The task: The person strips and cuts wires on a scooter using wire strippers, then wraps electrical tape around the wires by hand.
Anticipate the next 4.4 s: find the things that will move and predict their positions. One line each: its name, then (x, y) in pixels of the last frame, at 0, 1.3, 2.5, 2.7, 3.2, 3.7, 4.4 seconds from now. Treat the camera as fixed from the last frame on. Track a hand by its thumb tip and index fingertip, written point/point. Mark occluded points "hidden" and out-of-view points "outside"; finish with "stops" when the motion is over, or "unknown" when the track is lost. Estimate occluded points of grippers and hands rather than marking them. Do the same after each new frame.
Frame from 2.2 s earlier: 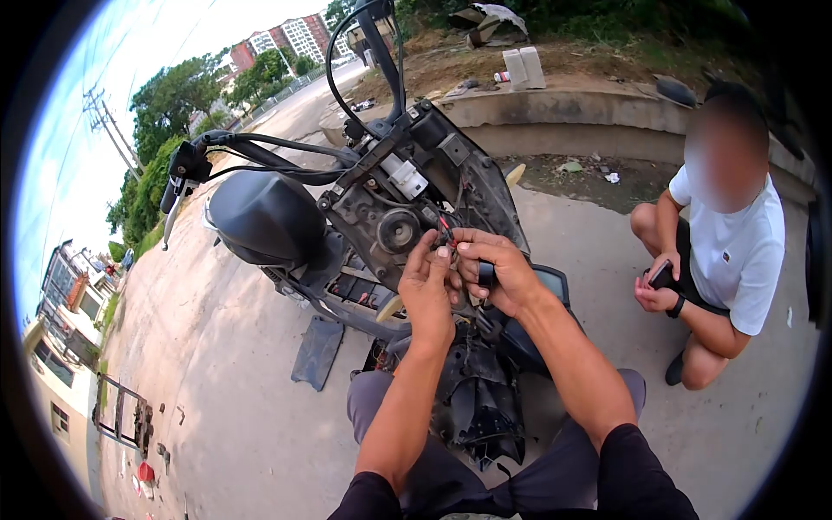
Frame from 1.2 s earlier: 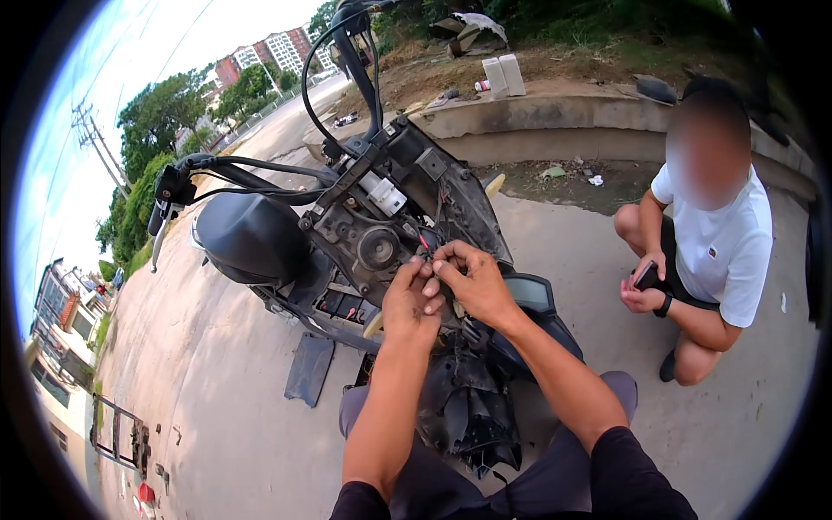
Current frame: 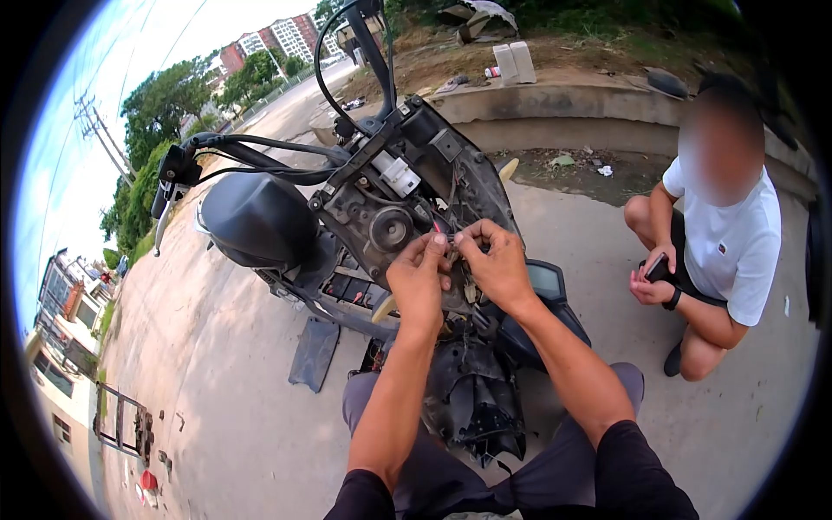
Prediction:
black electrical tape roll: hidden (477, 271) hidden hidden (494, 243) (475, 253) (463, 269)
left hand: (440, 234)/(442, 235) (435, 251)/(427, 237) (440, 239)/(441, 235) (445, 233)/(444, 237) (432, 236)/(435, 237) (439, 247)/(427, 233) (459, 292)/(451, 282)
right hand: (460, 236)/(463, 243) (452, 242)/(433, 236) (451, 236)/(450, 238) (447, 241)/(455, 241) (465, 238)/(464, 237) (452, 249)/(448, 242) (436, 233)/(436, 245)

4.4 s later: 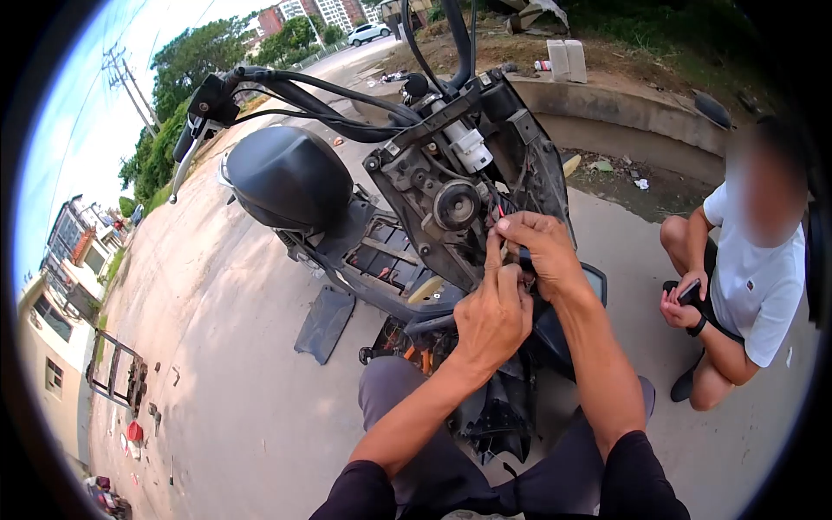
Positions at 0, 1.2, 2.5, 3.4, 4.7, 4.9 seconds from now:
black electrical tape roll: (525, 261) (535, 303) (537, 348) hidden (510, 309) (512, 306)
left hand: (517, 286)/(513, 274) (517, 350)/(513, 323) (524, 376)/(521, 347) (515, 344)/(513, 330) (503, 331)/(496, 315) (503, 327)/(495, 316)
right hand: (503, 218)/(499, 231) (517, 280)/(530, 244) (528, 329)/(545, 289) (516, 321)/(522, 284) (510, 327)/(515, 320) (509, 323)/(512, 317)

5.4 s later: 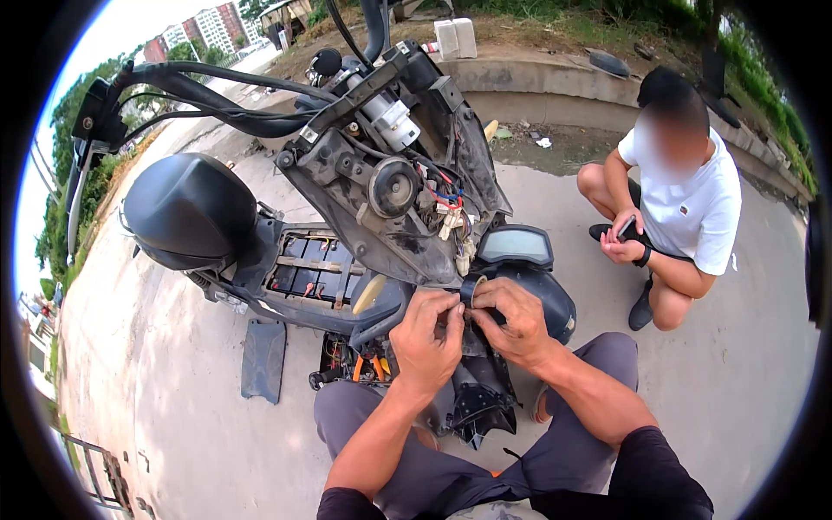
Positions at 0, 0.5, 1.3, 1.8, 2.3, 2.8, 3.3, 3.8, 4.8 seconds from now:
black electrical tape roll: (472, 290) (466, 297) (473, 287) (511, 287) (542, 192) (521, 186) (483, 193) stops
bundle of red and blue scooter wires: (450, 204) (450, 204) (450, 204) (450, 204) (454, 196) (438, 196) (440, 199) (440, 204) (432, 191)
left hand: (458, 307)/(454, 298) (451, 311)/(447, 309) (459, 305)/(453, 303) (467, 294)/(458, 296) (477, 210)/(455, 199) (452, 199)/(441, 202) (452, 213)/(442, 207) (450, 216)/(432, 204) (445, 187)/(448, 198)
right hand: (474, 309)/(480, 302) (473, 317)/(475, 308) (475, 307)/(480, 298) (486, 291)/(491, 271) (512, 186)/(515, 184) (496, 182)/(495, 185) (462, 193)/(465, 198) stops

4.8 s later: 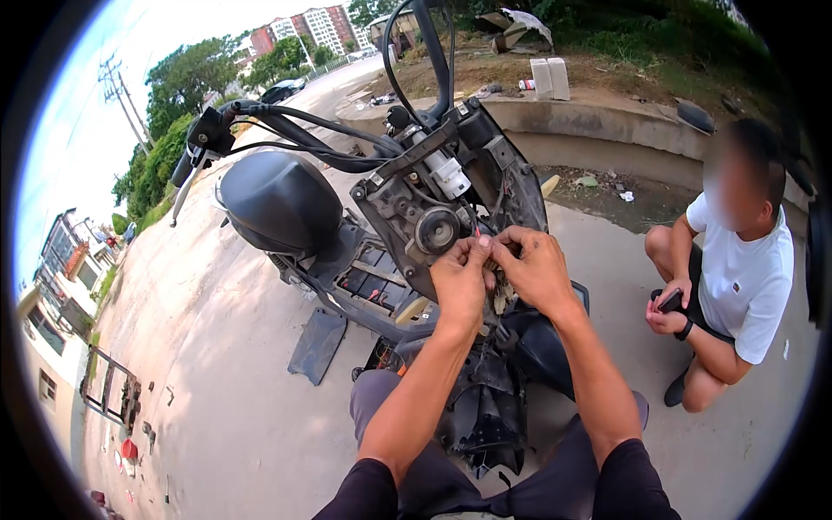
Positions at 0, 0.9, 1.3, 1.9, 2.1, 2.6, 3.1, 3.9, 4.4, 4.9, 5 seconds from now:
black electrical tape roll: (514, 250) (519, 261) (528, 259) (539, 250) (541, 248) (536, 256) (547, 249) (553, 255) (554, 255) (532, 267) (531, 266)
bundle of red and blue scooter wires: (478, 235) (480, 240) (480, 239) (494, 229) (495, 226) (490, 228) (485, 230) (496, 243) (492, 233) (478, 238) (479, 238)
left hand: (484, 236)/(488, 244) (484, 239)/(486, 248) (480, 237)/(487, 248) (515, 262)/(519, 239) (526, 252)/(529, 235) (521, 257)/(523, 250) (520, 248)/(524, 239) (504, 271)/(494, 247) (496, 236)/(495, 234) (482, 236)/(486, 242) (480, 237)/(485, 245)
right hand: (492, 243)/(498, 247) (501, 255)/(508, 261) (514, 255)/(524, 262) (538, 251)/(541, 249) (540, 252)/(545, 248) (537, 240)/(531, 256) (532, 255)/(539, 241) (535, 253)/(538, 251) (532, 250)/(534, 257) (511, 265)/(516, 265) (510, 264)/(516, 259)

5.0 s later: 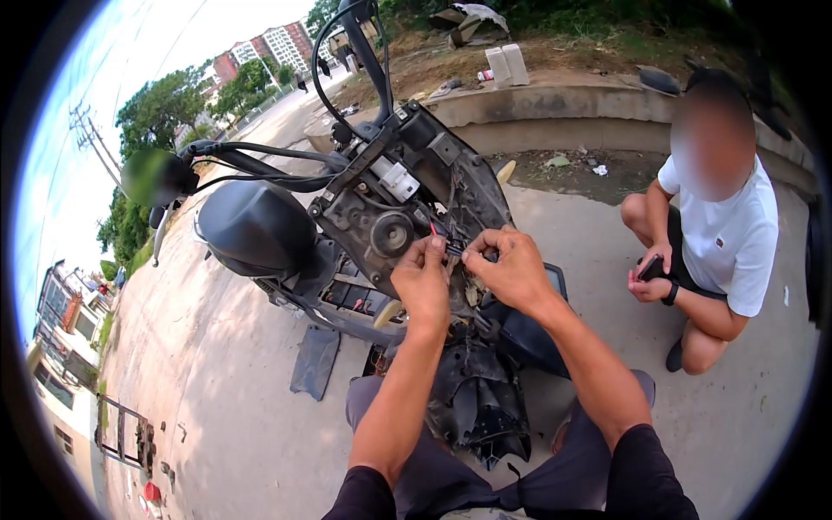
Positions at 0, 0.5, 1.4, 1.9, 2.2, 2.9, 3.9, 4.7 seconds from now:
black electrical tape roll: (490, 255) (482, 259) (477, 272) (472, 246) (472, 246) (471, 252) hidden (475, 251)
left hand: (435, 234)/(443, 240) (433, 242)/(434, 239) (453, 279)/(445, 267) (435, 265)/(430, 251) (436, 265)/(429, 248) (450, 246)/(436, 237) (441, 242)/(436, 229) (440, 247)/(449, 236)
right hand: (468, 256)/(475, 249) (459, 267)/(453, 249) (466, 254)/(444, 249) (457, 240)/(452, 228) (458, 243)/(457, 226) (461, 253)/(455, 233) (464, 248)/(466, 234) (460, 256)/(458, 233)

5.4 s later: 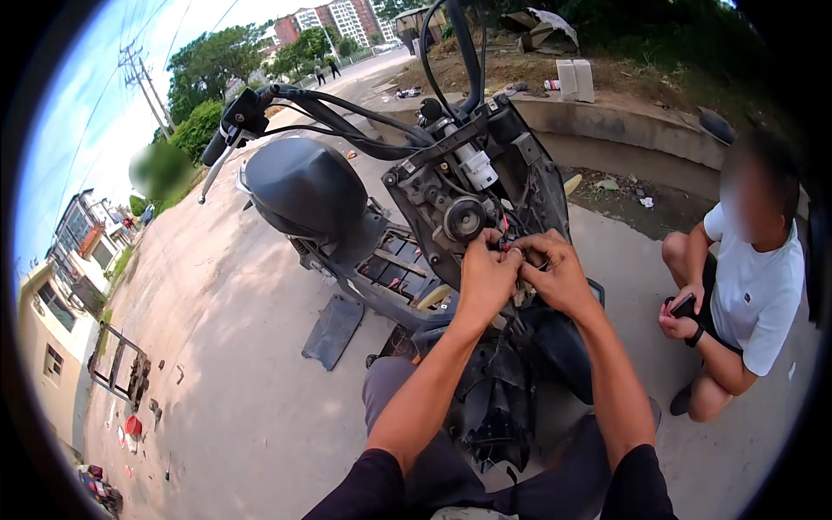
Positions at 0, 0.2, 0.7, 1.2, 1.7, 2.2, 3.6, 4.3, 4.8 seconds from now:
left hand: (516, 250)/(502, 240) (520, 251)/(505, 231) (494, 242)/(500, 239) (492, 242)/(501, 249) (515, 247)/(519, 244) (510, 232)/(512, 234) (510, 261)/(506, 247) (496, 235)/(500, 240) (500, 244)/(503, 237)
right hand: (519, 266)/(516, 248) (519, 264)/(518, 250) (512, 251)/(513, 245) (516, 253)/(519, 247) (517, 251)/(518, 251) (517, 254)/(519, 251) (519, 236)/(506, 239) (514, 245)/(515, 243) (514, 247)/(519, 244)

